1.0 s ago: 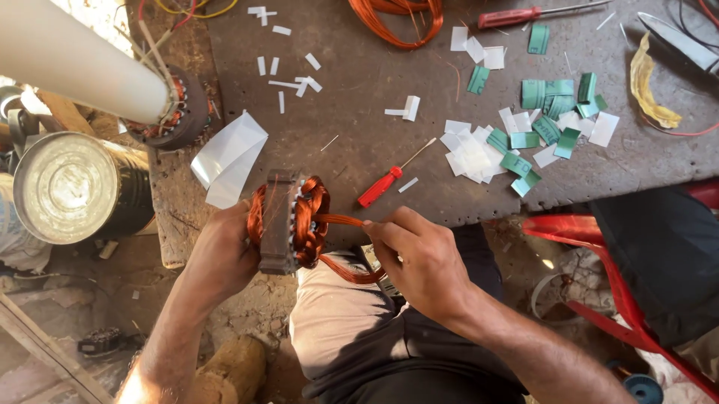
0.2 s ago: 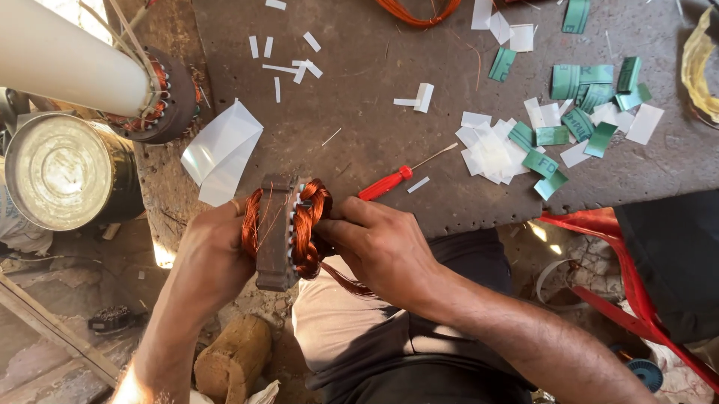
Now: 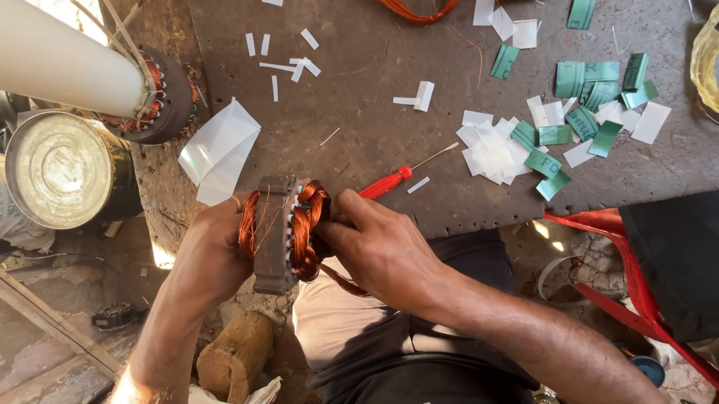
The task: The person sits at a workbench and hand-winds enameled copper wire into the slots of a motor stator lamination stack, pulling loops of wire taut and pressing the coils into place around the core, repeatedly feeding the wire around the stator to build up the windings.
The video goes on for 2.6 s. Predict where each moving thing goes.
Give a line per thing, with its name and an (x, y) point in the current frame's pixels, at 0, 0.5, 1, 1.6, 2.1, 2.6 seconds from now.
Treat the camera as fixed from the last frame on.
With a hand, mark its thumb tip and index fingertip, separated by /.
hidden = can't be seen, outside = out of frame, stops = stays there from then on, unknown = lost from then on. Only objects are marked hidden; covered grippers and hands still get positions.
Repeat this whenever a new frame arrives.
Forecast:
motor stator with copper windings: (283, 235) (285, 236) (282, 236) (279, 230) (285, 222) (281, 204)
loop of copper wire: (346, 281) (345, 278) (344, 276) (341, 273) (361, 272) (357, 252)
left hand: (271, 237)/(274, 220) (257, 238)/(265, 212) (258, 238)/(269, 216) (274, 224)/(290, 194) (274, 226)/(292, 198) (270, 210)/(283, 186)
right hand: (334, 247)/(321, 226) (326, 240)/(328, 225) (325, 246)/(324, 229) (341, 247)/(323, 226) (389, 235)/(340, 216) (371, 199)/(345, 170)

